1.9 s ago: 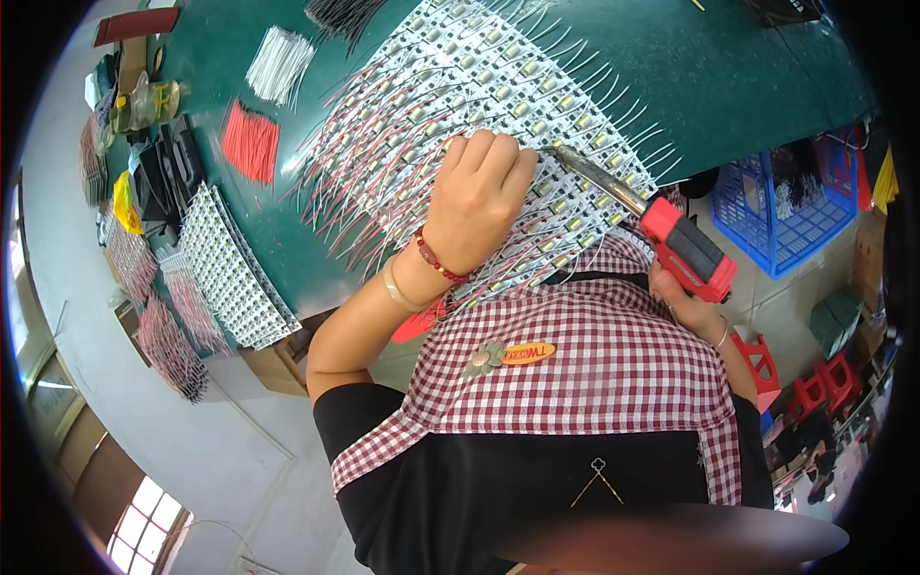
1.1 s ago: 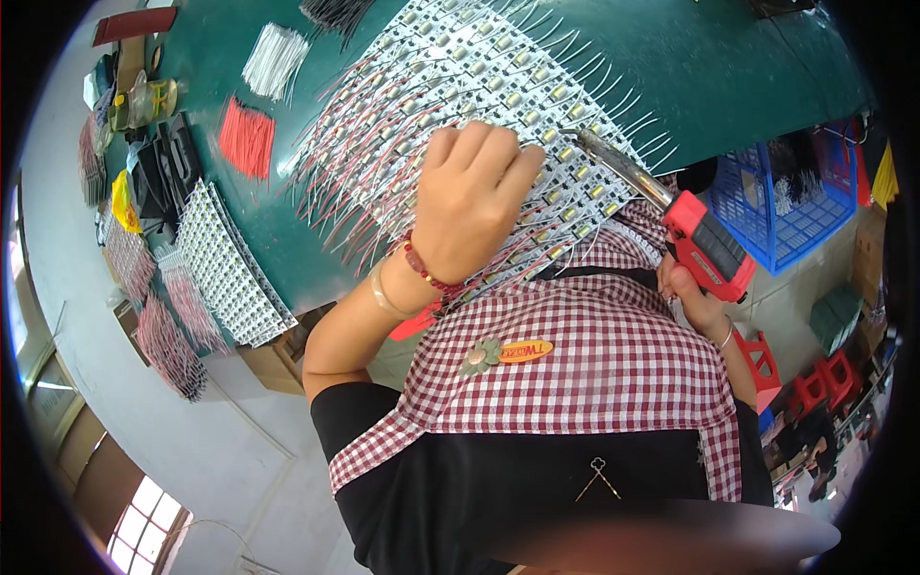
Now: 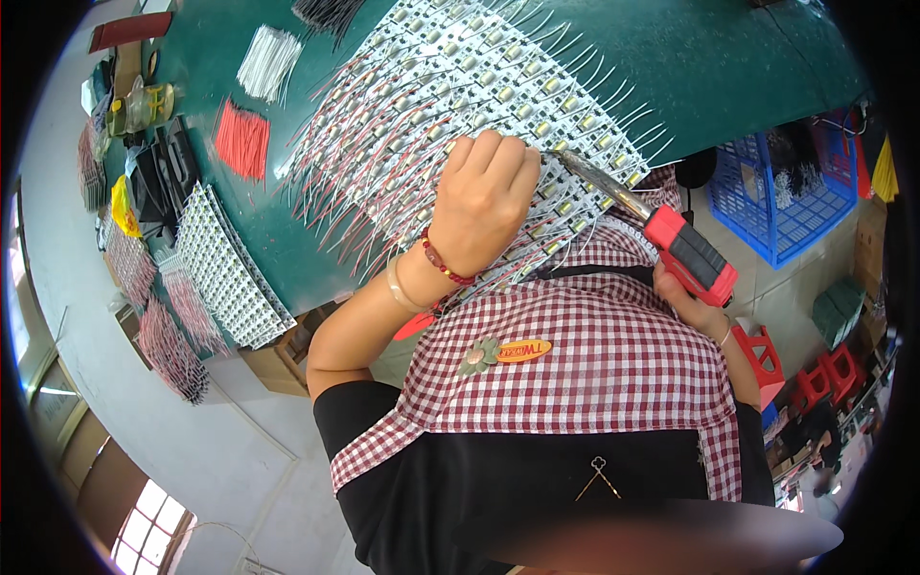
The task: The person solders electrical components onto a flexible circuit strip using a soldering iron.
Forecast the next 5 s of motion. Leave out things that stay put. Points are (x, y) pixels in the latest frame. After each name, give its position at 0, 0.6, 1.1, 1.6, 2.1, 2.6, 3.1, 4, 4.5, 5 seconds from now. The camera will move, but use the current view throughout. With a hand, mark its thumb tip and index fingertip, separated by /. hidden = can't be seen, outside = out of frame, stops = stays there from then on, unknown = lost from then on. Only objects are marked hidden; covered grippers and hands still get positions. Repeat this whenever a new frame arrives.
red soldering gun: (681, 247) (693, 244) (696, 242) (686, 243) (687, 246) (694, 243) (707, 245) (696, 264) stops
left hand: (522, 177)/(527, 160) (523, 177)/(526, 164) (508, 162)/(519, 154) (522, 161)/(527, 155) (519, 166)/(531, 157) (516, 167)/(528, 157) (496, 185)/(506, 169) (533, 190)/(552, 175) (536, 189)/(553, 174) (528, 183)/(546, 173)
right hand: (657, 276)/(658, 273) (657, 283)/(655, 271) (659, 282)/(656, 275) (661, 273)/(660, 273) (656, 275)/(658, 277) (657, 279)/(657, 272) (672, 278)/(667, 277) (661, 298)/(663, 286) stops

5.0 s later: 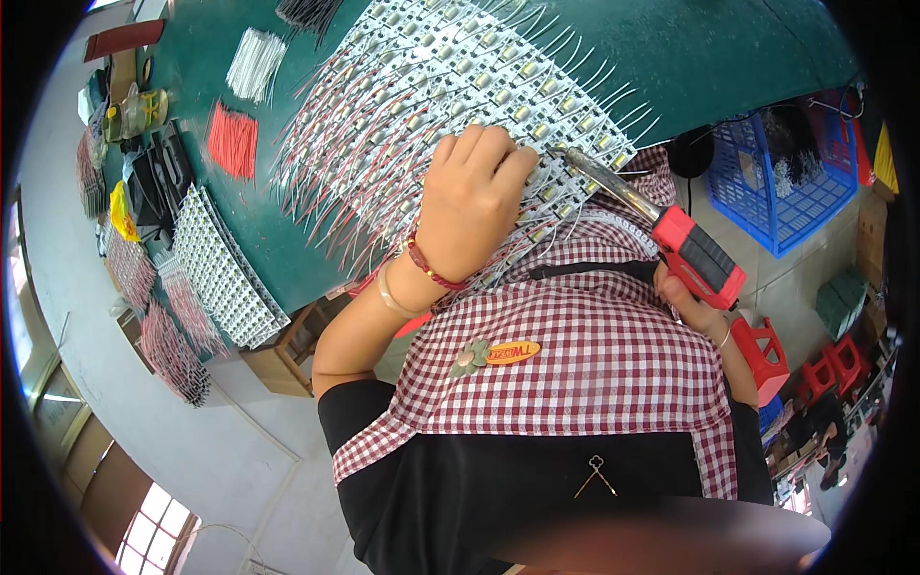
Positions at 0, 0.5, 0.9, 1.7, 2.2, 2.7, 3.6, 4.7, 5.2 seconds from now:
red soldering gun: (690, 249) (688, 250) (691, 250) (699, 249) (707, 258) (696, 256) (694, 259) (709, 261) (690, 273)
left hand: (513, 170)/(530, 159) (511, 171)/(533, 159) (514, 169)/(534, 158) (507, 169)/(527, 162) (494, 201)/(506, 173) (530, 186)/(544, 167) (526, 184)/(540, 172) (512, 199)/(529, 183) (541, 192)/(557, 185)

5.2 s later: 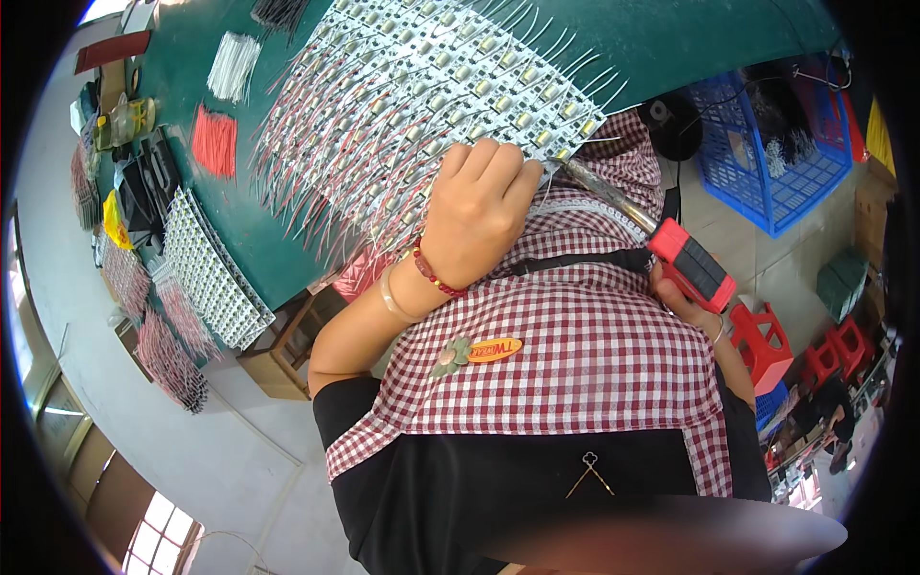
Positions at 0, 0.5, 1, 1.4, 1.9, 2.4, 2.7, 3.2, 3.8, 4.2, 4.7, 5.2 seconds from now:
red soldering gun: (684, 259) (683, 258) (707, 245) (727, 194) (762, 79) (786, 55) (797, 33) (787, 15) (775, 16) (773, 9) outside outside
small bunch of white wires: hidden hidden hidden hidden hidden (235, 65) (228, 71) (244, 73) (250, 61) (242, 66) (247, 74) (242, 86)
left hand: (521, 177)/(536, 168) (522, 179)/(537, 166) (514, 179)/(534, 164) (494, 225)/(505, 187) (257, 86)/(252, 83) (259, 74)/(260, 62) (231, 72)/(243, 64) (241, 76)/(250, 59) (270, 72)/(265, 68) (242, 72)/(249, 65) (247, 82)/(254, 61) (244, 89)/(258, 78)
right hand: (652, 285)/(658, 279) (654, 288)/(659, 279) (663, 278)/(659, 270) (695, 234)/(673, 187) (756, 120)/(703, 76) (770, 91)/(720, 42) (782, 71)/(728, 17) (772, 58)/(716, 7) (760, 58)/(706, 13) (758, 52)/(705, 9) (747, 42)/(691, 3) (731, 39)/outside

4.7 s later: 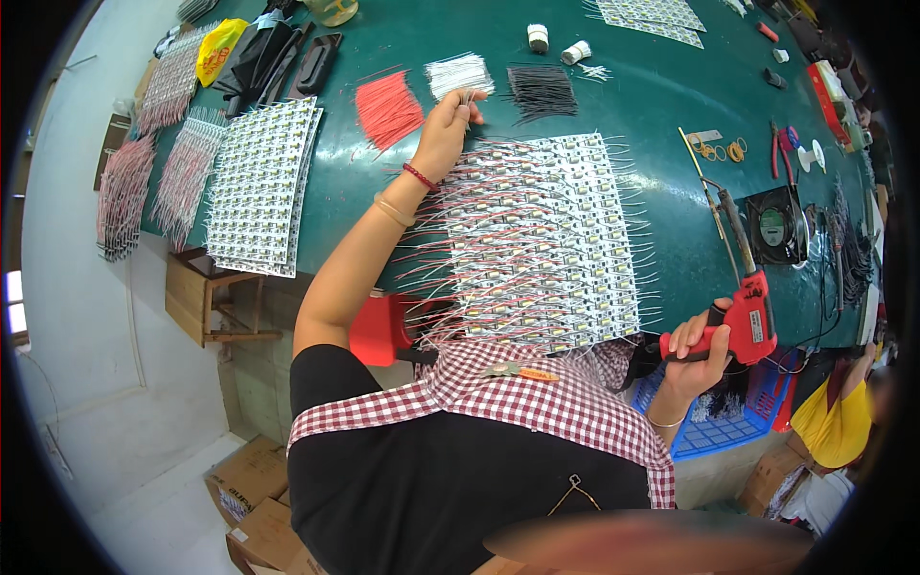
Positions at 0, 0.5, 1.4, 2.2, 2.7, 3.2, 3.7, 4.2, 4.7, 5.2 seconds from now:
red soldering gun: (750, 312) (746, 308) (673, 245) (684, 242) (673, 248) (694, 232) (664, 214) (665, 224) (671, 228) (714, 236)
small bunch of white wires: (473, 99) (478, 113) (627, 268) (636, 272) (630, 270) (560, 155) (570, 165) (576, 172) stops
left hand: (469, 105)/(484, 97) (478, 117)/(491, 122) (618, 271)/(615, 281) (629, 274)/(624, 282) (622, 274)/(617, 277) (548, 154)/(557, 152) (551, 161)/(570, 164) (558, 167)/(576, 170) stops
right hand: (729, 328)/(720, 298) (724, 325)/(717, 293) (633, 276)/(646, 263) (655, 266)/(650, 247) (632, 278)/(644, 272) (667, 255)/(664, 258) (642, 238)/(644, 252) (640, 247)/(643, 259) (647, 254)/(648, 263) (683, 259)/(682, 253)

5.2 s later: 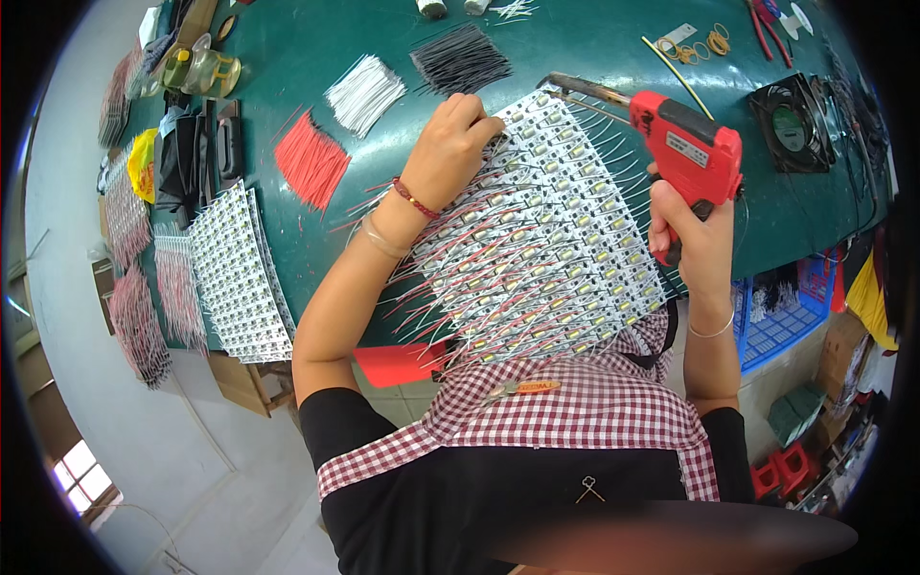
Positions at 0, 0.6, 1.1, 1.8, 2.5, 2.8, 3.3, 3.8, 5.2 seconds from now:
red soldering gun: (683, 141) (625, 148) (717, 147) (838, 201) (685, 164) (643, 169) (633, 174) (623, 183) (658, 198)
small bunch of white wires: (502, 125) (503, 122) (503, 123) (443, 146) (506, 139) (512, 140) (510, 141) (509, 141) (524, 156)
left hand: (480, 132)/(500, 126) (478, 132)/(500, 125) (482, 131)/(501, 124) (419, 150)/(433, 137) (486, 151)/(503, 141) (492, 155)/(506, 144) (491, 156)/(504, 146) (487, 154)/(506, 144) (500, 173)/(516, 161)
right hand: (654, 183)/(652, 174) (605, 188)/(612, 198) (689, 184)/(683, 166) (828, 196)/(822, 205) (666, 205)/(663, 192) (622, 213)/(628, 215) (613, 217)/(623, 227) (609, 225)/(616, 217) (636, 236)/(640, 237)

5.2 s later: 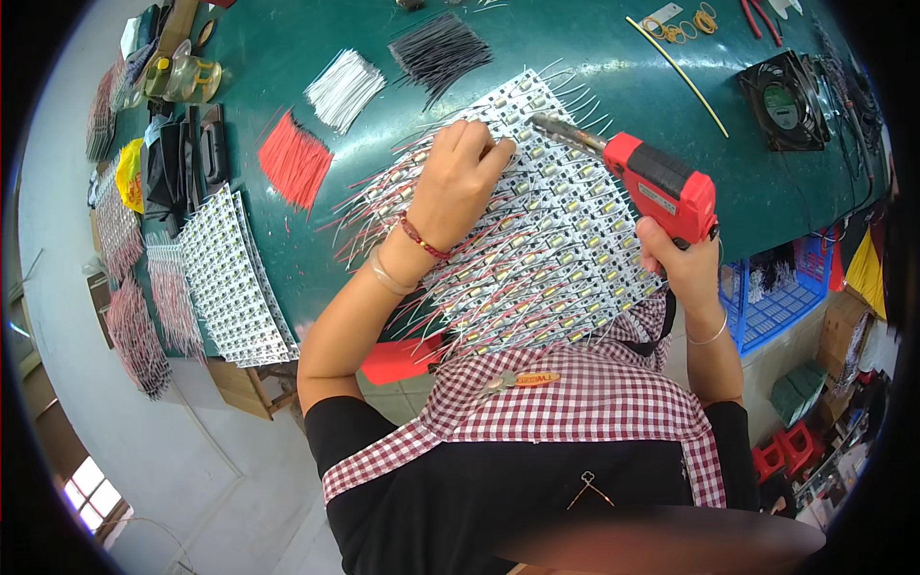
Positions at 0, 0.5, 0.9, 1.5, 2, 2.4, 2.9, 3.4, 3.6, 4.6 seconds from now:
red soldering gun: (655, 181) (638, 187) (648, 183) (644, 188) (673, 197) (661, 210) (671, 212) (675, 215) (659, 214) (654, 220)
small bunch of white wires: (513, 142) (512, 144) (512, 144) (512, 143) (520, 149) (521, 156) stops
left hand: (489, 160)/(505, 147) (490, 159)/(506, 149) (496, 156)/(507, 148) (490, 156)/(507, 148) (496, 166)/(513, 155) (503, 172)/(517, 161) (503, 183)/(524, 167) (499, 176)/(513, 162) (501, 180)/(515, 164) (503, 178)/(521, 164)
right hand: (634, 222)/(638, 222) (618, 231)/(627, 225) (627, 229)/(636, 218) (622, 231)/(630, 220) (645, 241)/(647, 239) (638, 252)/(640, 247) (646, 251)/(646, 246) (646, 253)/(648, 248) (635, 255)/(640, 244) (626, 263)/(634, 250)

